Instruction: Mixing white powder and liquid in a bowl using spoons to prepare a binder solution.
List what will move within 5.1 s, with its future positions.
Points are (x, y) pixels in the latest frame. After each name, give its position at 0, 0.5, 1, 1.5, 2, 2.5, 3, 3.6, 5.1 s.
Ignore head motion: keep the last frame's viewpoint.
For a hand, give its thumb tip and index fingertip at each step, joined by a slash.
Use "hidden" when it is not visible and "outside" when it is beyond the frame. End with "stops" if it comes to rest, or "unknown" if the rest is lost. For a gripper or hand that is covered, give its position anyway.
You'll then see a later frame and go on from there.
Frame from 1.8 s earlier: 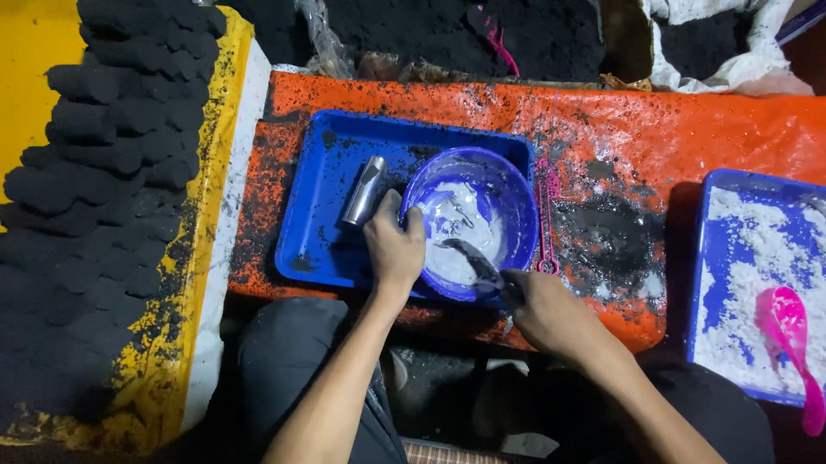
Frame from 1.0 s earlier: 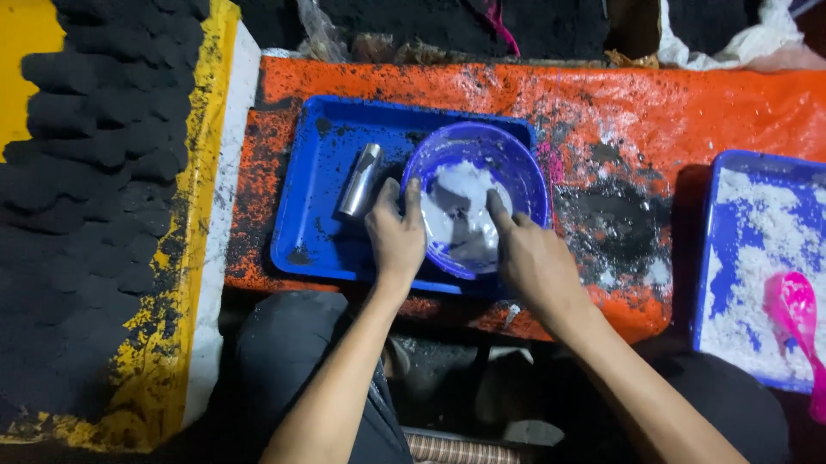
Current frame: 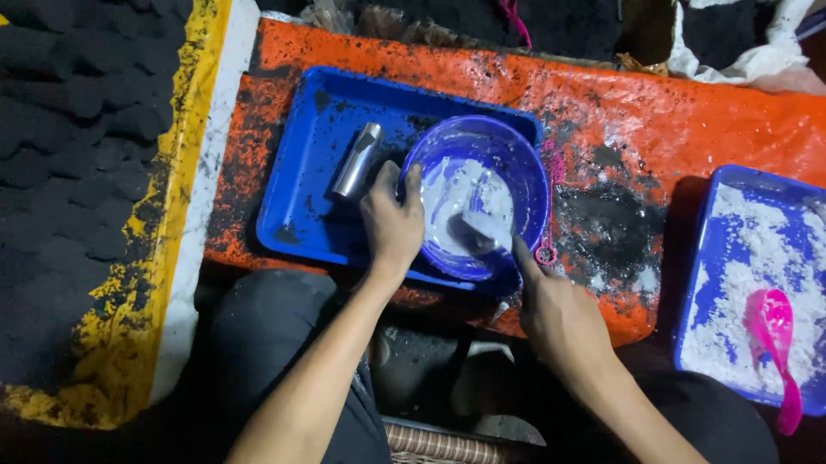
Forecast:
purple mixing bowl: (475, 197) (478, 190) (479, 190) (479, 191) (474, 180) (474, 186) (481, 177) (483, 192) (473, 182)
white spoon with patterned handle: (501, 240) (524, 173) (500, 226) (488, 257) (519, 169) (489, 248) (516, 173) (515, 228) (502, 217)
left hand: (413, 168)/(413, 185) (421, 165)/(416, 175) (421, 164)/(411, 165) (422, 161)/(414, 169) (426, 166)/(420, 182) (421, 169)/(415, 181) (414, 162)/(397, 164) (419, 176)/(423, 182) (418, 167)/(415, 176)
right hand: (535, 300)/(516, 244) (545, 239)/(533, 189) (548, 278)/(522, 225) (539, 289)/(507, 249) (553, 220)/(534, 173) (511, 304)/(494, 258) (524, 226)/(512, 185) (505, 138)/(507, 112) (536, 249)/(535, 209)

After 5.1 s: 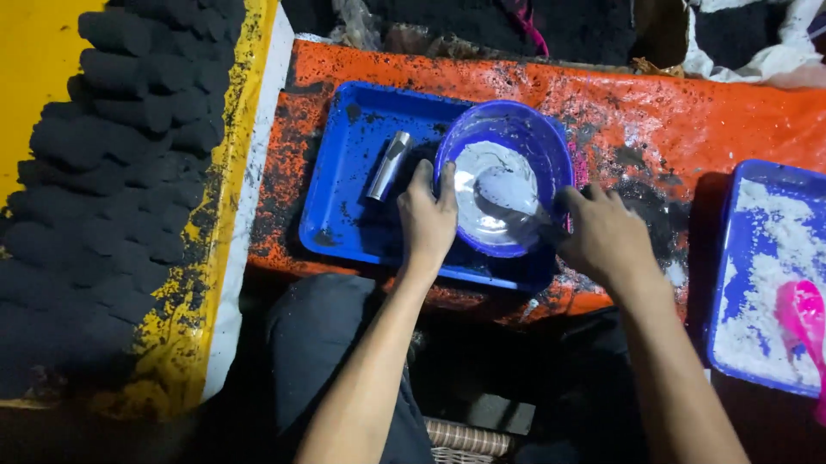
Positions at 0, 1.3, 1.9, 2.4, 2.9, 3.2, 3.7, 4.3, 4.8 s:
white spoon with patterned handle: (532, 213) (580, 170) (538, 221) (509, 217) (544, 154) (556, 214) (516, 233) (519, 223) (539, 172)
left hand: (454, 166)/(449, 175) (456, 168)/(453, 177) (457, 169)/(454, 178) (450, 166)/(442, 158) (455, 170)/(447, 165) (454, 170)/(449, 171) (459, 161)/(442, 165) (454, 158)/(436, 162) (459, 165)/(453, 168)
right hand: (564, 243)/(561, 205) (592, 209)/(583, 187) (583, 249)/(567, 223) (541, 251)/(527, 220) (584, 187)/(560, 163) (564, 276)/(568, 237) (522, 242)/(512, 234) (545, 264)/(526, 226) (558, 216)/(547, 183)

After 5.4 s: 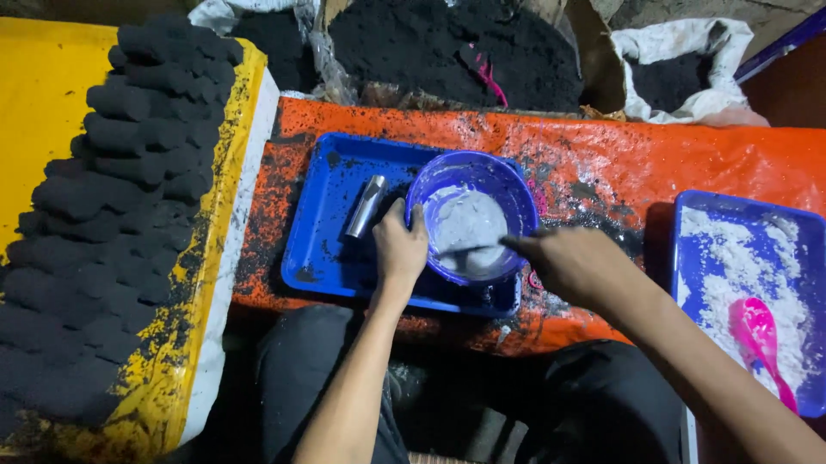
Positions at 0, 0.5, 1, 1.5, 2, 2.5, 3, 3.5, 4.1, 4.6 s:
white spoon with patterned handle: (488, 246) (482, 254) (495, 182) (498, 270) (498, 220) (495, 208) (489, 259) (480, 235) (555, 169) (520, 206)
right hand: (538, 259)/(509, 248) (531, 281)/(504, 259) (527, 223)/(503, 195) (555, 293)/(532, 272) (542, 256)/(515, 223) (544, 228)/(513, 206) (518, 298)/(500, 268) (497, 252)/(489, 241) (582, 209)/(573, 184) (540, 234)/(536, 196)

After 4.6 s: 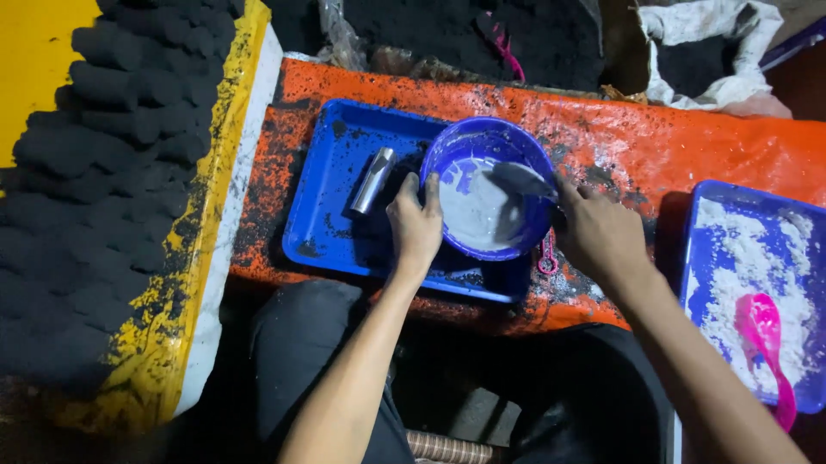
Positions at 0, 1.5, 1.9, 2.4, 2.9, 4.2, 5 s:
white spoon with patterned handle: (542, 188) (521, 203) (521, 204) (493, 216) (538, 159) (504, 215) (494, 212)
right hand: (560, 219)/(559, 179) (528, 199)/(543, 167) (549, 233)/(568, 220) (528, 249)/(510, 215) (563, 186)/(556, 165) (533, 279)/(519, 221) (517, 258)/(505, 217)

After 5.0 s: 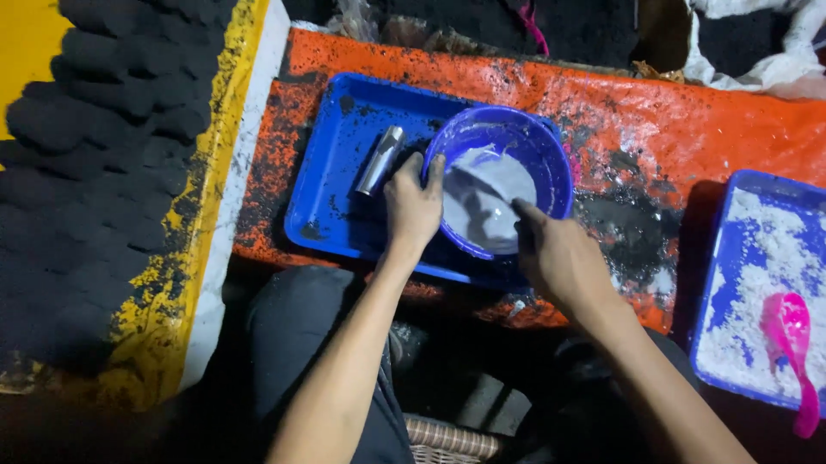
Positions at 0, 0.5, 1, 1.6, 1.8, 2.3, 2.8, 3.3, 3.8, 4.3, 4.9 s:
white spoon with patterned handle: (503, 200) (555, 159) (517, 253) (538, 218) stops
left hand: (441, 159)/(436, 174) (445, 159)/(437, 185) (447, 160)/(443, 176) (446, 161)/(437, 176) (455, 157)/(434, 162) (467, 158)/(419, 155) (459, 161)/(431, 165) (464, 162)/(432, 166) (458, 161)/(430, 165) (476, 156)/(445, 162) (458, 164)/(431, 168)
right hand: (525, 251)/(514, 206) (590, 200)/(566, 164) (573, 297)/(541, 254) (665, 227)/(683, 190) (753, 235)/(771, 213) (709, 219)/(729, 191) (679, 255)/(708, 227) (690, 262)/(721, 227) (692, 252)/(713, 239) (686, 283)/(719, 246) (690, 268)/(707, 240)

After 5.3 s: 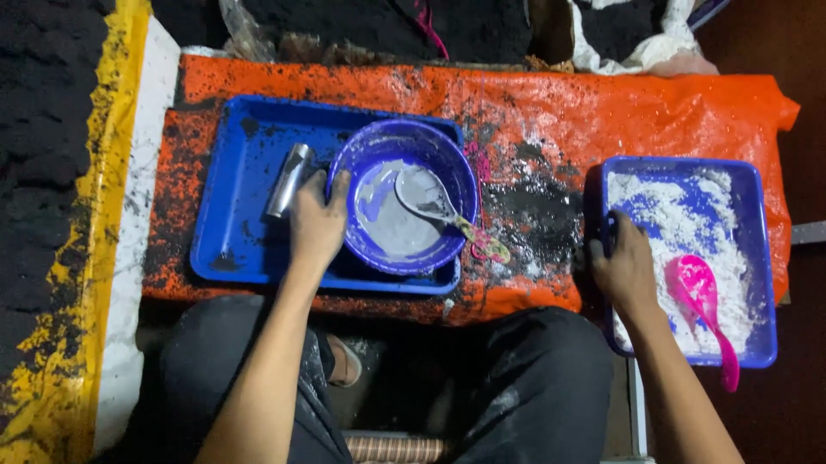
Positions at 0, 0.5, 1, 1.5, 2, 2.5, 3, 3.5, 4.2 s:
blue-purple tray of white powder: (688, 259) (688, 259) (688, 259) (688, 259) (688, 259) (688, 259) (688, 259) (685, 258) (665, 214)
left hand: (347, 176)/(334, 182) (350, 172)/(332, 178) (351, 174)/(328, 175) (351, 171)/(320, 169) (352, 172)/(341, 171) (352, 172)/(315, 170) (354, 172)/(331, 170) (353, 175)/(339, 181) (346, 176)/(335, 182)
right hand: (592, 247)/(608, 215) (600, 250)/(611, 225) (600, 236)/(612, 240) (624, 321)/(614, 267) (632, 328)/(621, 266) (613, 329)/(618, 280) (627, 320)/(623, 282) (601, 326)/(621, 290) (586, 269)/(602, 253)

